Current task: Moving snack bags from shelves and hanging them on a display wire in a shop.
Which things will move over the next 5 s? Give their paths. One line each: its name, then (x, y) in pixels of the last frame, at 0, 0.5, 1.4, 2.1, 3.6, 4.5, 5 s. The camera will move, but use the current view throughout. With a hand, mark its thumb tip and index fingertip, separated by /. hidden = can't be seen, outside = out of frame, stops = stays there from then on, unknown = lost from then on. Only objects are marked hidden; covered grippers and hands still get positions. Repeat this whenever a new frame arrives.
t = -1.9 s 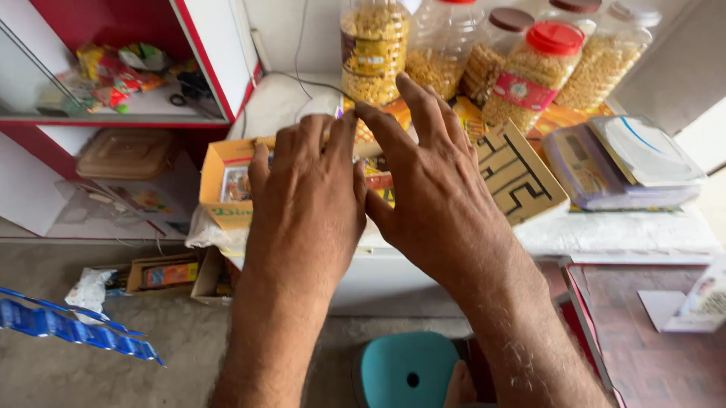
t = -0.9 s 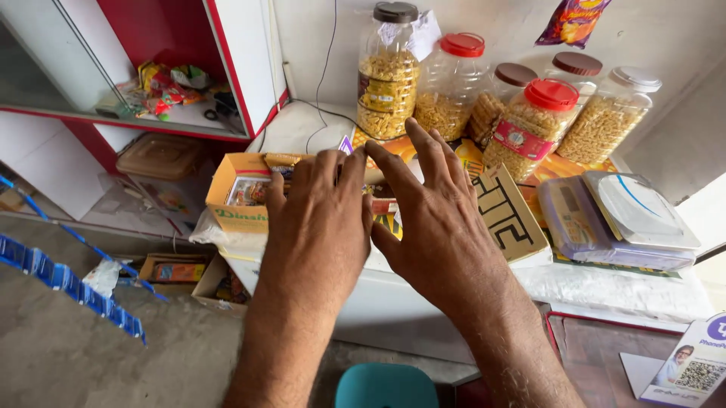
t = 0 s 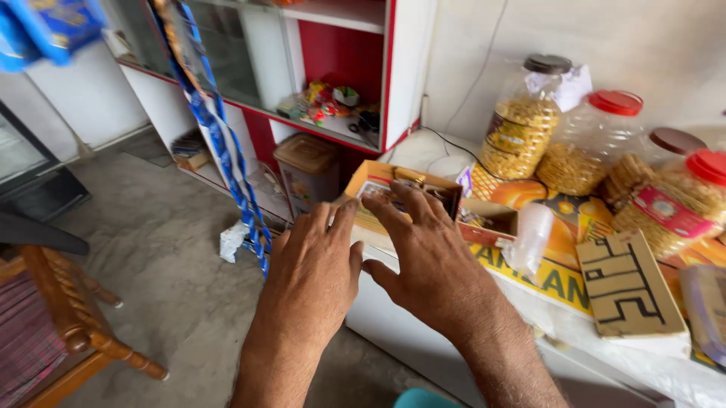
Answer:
left hand: (364, 244)/(353, 192) (217, 246)/(203, 206) (21, 206)/outside (42, 106)/(30, 74) (111, 20)/(111, 2) (107, 14)/outside (119, 15)/outside
right hand: (370, 265)/(370, 192) (218, 263)/(206, 195) (28, 213)/(3, 146) (51, 117)/(39, 65) (113, 27)/outside (96, 14)/outside (109, 12)/outside

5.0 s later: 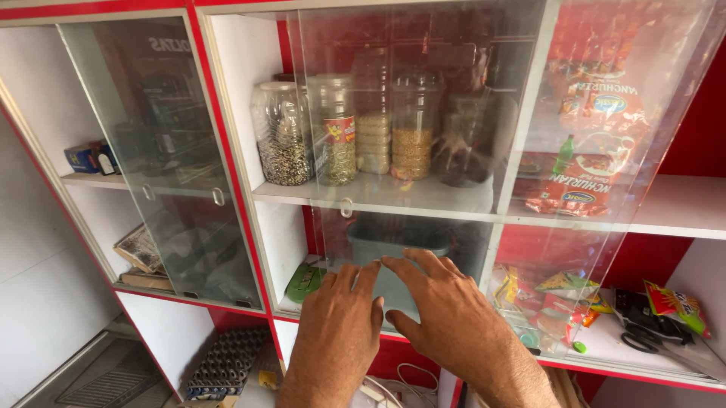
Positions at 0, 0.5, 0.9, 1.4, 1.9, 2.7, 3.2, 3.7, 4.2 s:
left hand: (382, 304)/(372, 263) (400, 289)/(389, 253) (398, 251)/(386, 220) (380, 99)/(371, 85) outside outside outside outside outside
right hand: (392, 315)/(384, 253) (411, 301)/(402, 241) (408, 266)/(400, 209) (391, 105)/(385, 68) outside outside outside outside outside

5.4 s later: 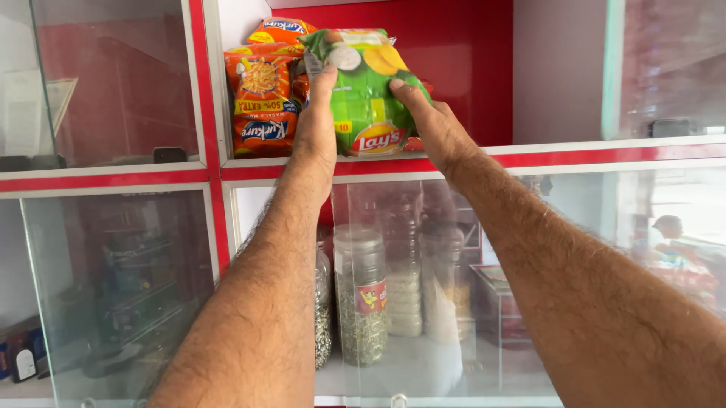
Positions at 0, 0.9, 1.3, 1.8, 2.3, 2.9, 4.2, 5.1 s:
strip of green Lay's chip bags: (363, 93) (495, 354) outside outside outside outside outside outside
left hand: (332, 70)/(339, 80) (407, 217)/(410, 234) (412, 246)/(392, 240) (438, 370)/(423, 339) outside/(384, 367) outside outside outside
right hand: (400, 82)/(395, 103) (472, 208)/(439, 228) (450, 332)/(427, 291) (487, 322)/(435, 331) outside outside outside outside

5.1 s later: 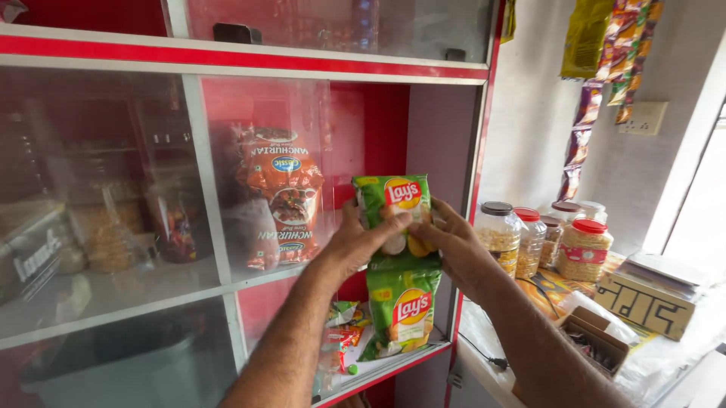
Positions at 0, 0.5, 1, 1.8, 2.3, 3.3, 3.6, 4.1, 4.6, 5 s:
strip of green Lay's chip bags: (399, 266) (399, 210) (394, 184) (406, 201) (393, 199) stops
left hand: (405, 217)/(358, 197) (403, 183)/(354, 164) (387, 166)/(360, 158) (409, 199)/(381, 175) (393, 176)/(370, 159) (229, 110)/(226, 118) (118, 86)/(112, 93) outside outside outside
right hand: (415, 225)/(418, 198) (413, 192)/(425, 158) (399, 213)/(415, 152) (411, 214)/(421, 179) (397, 182)/(404, 151) (242, 124)/(239, 97) (149, 98)/(145, 69) outside outside outside/(6, 5)

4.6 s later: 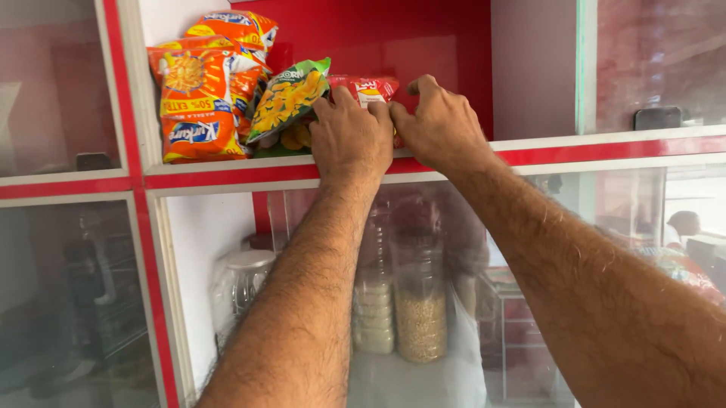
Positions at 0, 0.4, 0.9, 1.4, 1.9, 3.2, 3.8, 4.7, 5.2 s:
strip of red Lay's chip bags: (368, 100) (373, 99) (366, 92) (368, 93) (368, 89) (404, 79) (481, 208) outside outside
green and yellow puffcorn bag: (288, 101) (288, 101) (288, 101) (288, 101) (288, 101) (244, 120) hidden hidden hidden
left hand: (379, 102)/(347, 102) (367, 97)/(333, 100) (354, 92)/(345, 106) (356, 85)/(316, 90) (351, 67)/(333, 87) (364, 60)/(338, 63) (481, 224)/(419, 163) outside outside
right hand: (394, 107)/(418, 91) (381, 101)/(412, 129) (376, 96)/(400, 117) (374, 93)/(396, 117) (378, 69)/(396, 90) (418, 137)/(427, 65) (508, 181)/(468, 151) outside outside

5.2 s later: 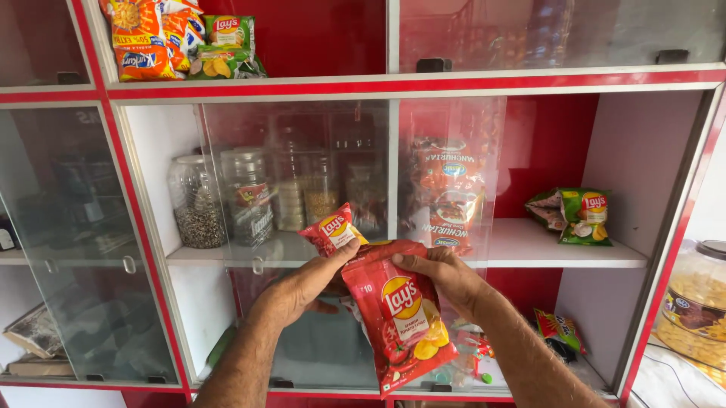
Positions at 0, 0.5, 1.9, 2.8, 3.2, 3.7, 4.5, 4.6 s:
strip of red Lay's chip bags: (388, 304) (426, 324) (593, 274) (593, 182) (589, 183) (569, 221) stops
left hand: (352, 240)/(366, 270) (382, 234)/(392, 266) (597, 297)/(571, 245) (598, 178)/(591, 164) (601, 172)/(586, 161) (567, 217)/(537, 192) (556, 222)/(541, 207) (555, 218)/(544, 199)
right hand: (397, 259)/(392, 273) (439, 247)/(427, 267) (626, 194)/(619, 191) (599, 181)/(605, 165) (596, 183)/(604, 171) (580, 235)/(588, 197) (572, 246)/(575, 203) (564, 239)/(575, 206)

